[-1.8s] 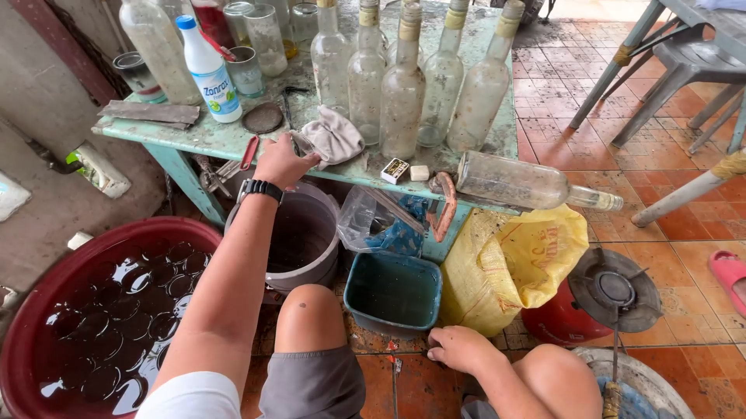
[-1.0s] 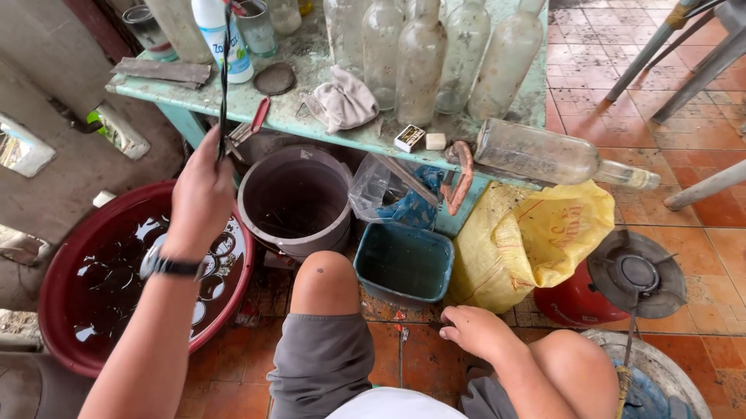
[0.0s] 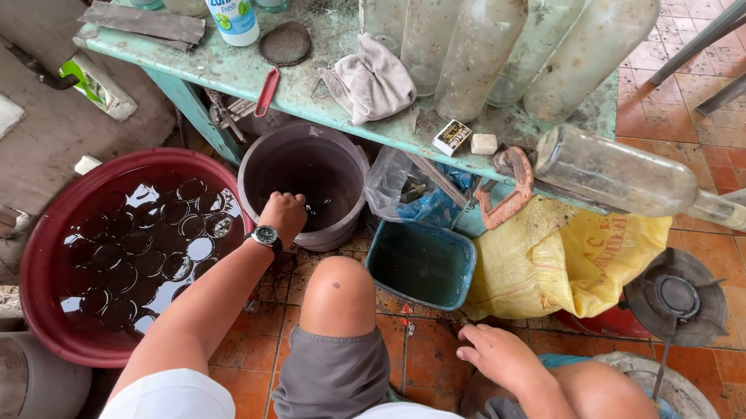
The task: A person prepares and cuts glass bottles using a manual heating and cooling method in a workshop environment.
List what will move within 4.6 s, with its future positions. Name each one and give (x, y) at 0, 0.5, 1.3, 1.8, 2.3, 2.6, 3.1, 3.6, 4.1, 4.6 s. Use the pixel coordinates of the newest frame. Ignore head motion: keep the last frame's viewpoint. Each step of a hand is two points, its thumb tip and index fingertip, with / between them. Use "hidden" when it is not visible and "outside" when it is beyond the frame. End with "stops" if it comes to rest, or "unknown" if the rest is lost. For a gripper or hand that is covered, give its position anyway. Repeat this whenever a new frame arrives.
black twisted metal hook rod: (309, 209) (311, 200) (293, 198) (279, 196) (244, 217) (201, 197) (286, 53) (312, 64) stops
light grey cloth rag: (371, 81) (371, 81) (371, 81) (371, 81) (371, 81) (371, 81) (371, 81) (380, 68) (508, 183) (491, 306)
left hand: (288, 227)/(292, 222) (297, 208)/(297, 210) (295, 202)/(295, 205) (267, 206)/(267, 208) (208, 260)/(220, 237) (173, 270)/(172, 243) (260, 110)/(262, 80) (407, 128)/(389, 105) (476, 239)/(486, 235) (504, 345)/(489, 323)
right hand: (461, 352)/(463, 341) (456, 346)/(460, 336) (455, 345)/(459, 335) (456, 342)/(459, 332) (463, 358)/(465, 347) (463, 360)/(464, 350) (457, 348)/(462, 341) (459, 343)/(463, 332) (474, 307)/(468, 286) (506, 300)/(477, 288)

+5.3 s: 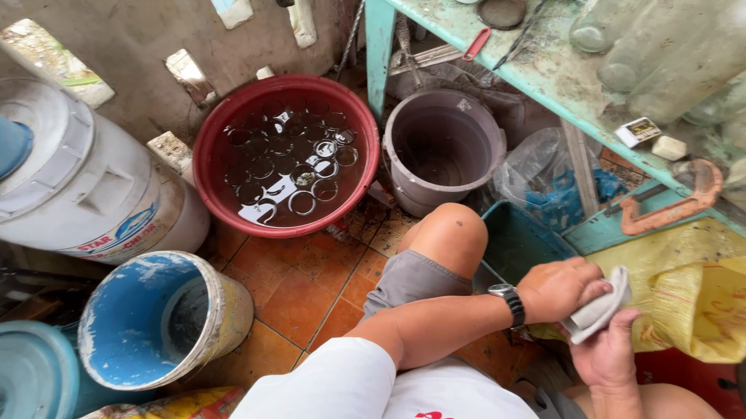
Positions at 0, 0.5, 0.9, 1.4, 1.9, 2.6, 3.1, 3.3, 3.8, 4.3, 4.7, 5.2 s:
black twisted metal hook rod: (520, 37) (520, 37) (520, 37) (528, 15) (419, 45) (266, 215) (268, 199) (268, 197) (268, 205) (271, 202) (282, 201) (282, 203)
light grey cloth rag: (599, 306) (568, 66) (575, 62) stops
left hand: (608, 287)/(594, 288) (560, 66)/(558, 48) (530, 35)/(531, 30) (496, 39)/(496, 45) (368, 91)/(352, 101) (254, 240)/(264, 236) (261, 222)/(269, 224) (260, 222)/(268, 223) (260, 232)/(268, 232) (263, 227)/(272, 225) (284, 227)/(293, 228) (277, 231)/(287, 233)
right hand: (638, 313)/(593, 276) (616, 302)/(559, 281) (619, 301)/(556, 282) (611, 302)/(555, 287) (580, 307)/(550, 295) (550, 306)/(534, 299) (542, 304)/(528, 298) (540, 303)/(526, 298) (533, 305)/(521, 299) (532, 307)/(520, 300) (527, 304)/(514, 297) (527, 303)/(515, 296)

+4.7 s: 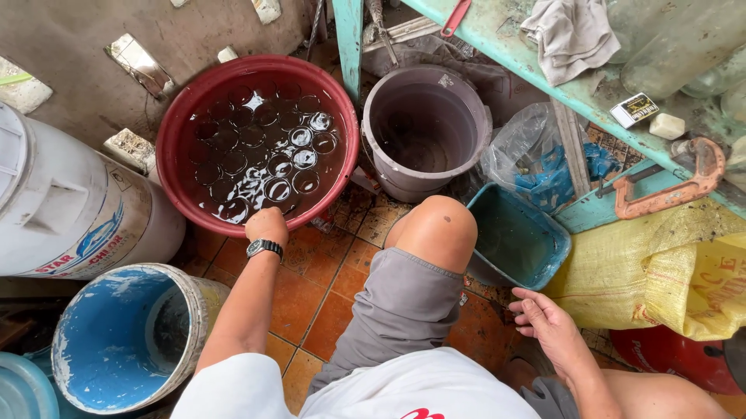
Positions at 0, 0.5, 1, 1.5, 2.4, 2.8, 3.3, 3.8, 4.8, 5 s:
black twisted metal hook rod: (263, 201) (263, 204) (255, 231) (421, 43) (493, 13) stops
small strainer with red handle: (462, 9) (462, 9) (462, 9) (462, 9) outside outside outside outside outside outside
left hand: (268, 229)/(277, 228) (260, 236)/(271, 235) (236, 257)/(234, 270) (379, 116)/(380, 113) (457, 22)/(434, 51) (424, 23)/(437, 40) (345, 11)/(364, 20) outside (497, 196)/(479, 194) (498, 212)/(482, 204)
right hand: (527, 300)/(513, 291) (527, 300)/(514, 291) (524, 307)/(511, 296) (534, 312)/(519, 298) (537, 308)/(531, 293) (533, 305)/(526, 291) (515, 304)/(510, 291) (513, 303)/(508, 295) (508, 334)/(510, 319) (508, 335)/(511, 319)

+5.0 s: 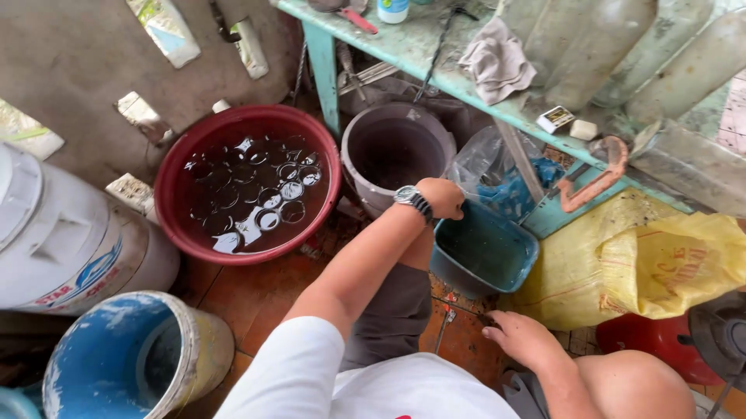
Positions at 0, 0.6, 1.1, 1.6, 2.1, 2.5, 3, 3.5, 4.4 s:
left hand: (463, 214)/(449, 210) (472, 215)/(475, 223) (470, 210)/(471, 222) (462, 220)/(467, 225) (433, 231)/(435, 223) (436, 243)/(425, 238) (466, 236)/(442, 238) (473, 234)/(456, 226) (474, 236)/(462, 225)

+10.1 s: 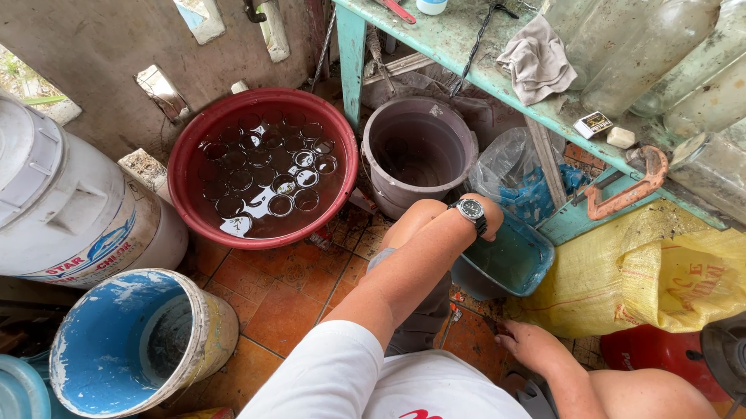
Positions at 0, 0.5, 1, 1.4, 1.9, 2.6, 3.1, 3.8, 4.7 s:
left hand: (496, 238)/(484, 228) (496, 237)/(484, 227) (482, 220)/(478, 232) (492, 238)/(477, 230) (489, 236)/(472, 227) (486, 235)/(471, 232) (492, 237)/(478, 234) (512, 227)/(498, 228) (500, 236)/(482, 235)
right hand: (497, 338)/(500, 330) (498, 338)/(501, 331) (499, 338)/(504, 333) (498, 338)/(507, 336) (495, 334)/(504, 334) (497, 335)/(504, 334) (504, 338)/(509, 336) (503, 340)/(511, 339) (510, 333)/(518, 336)

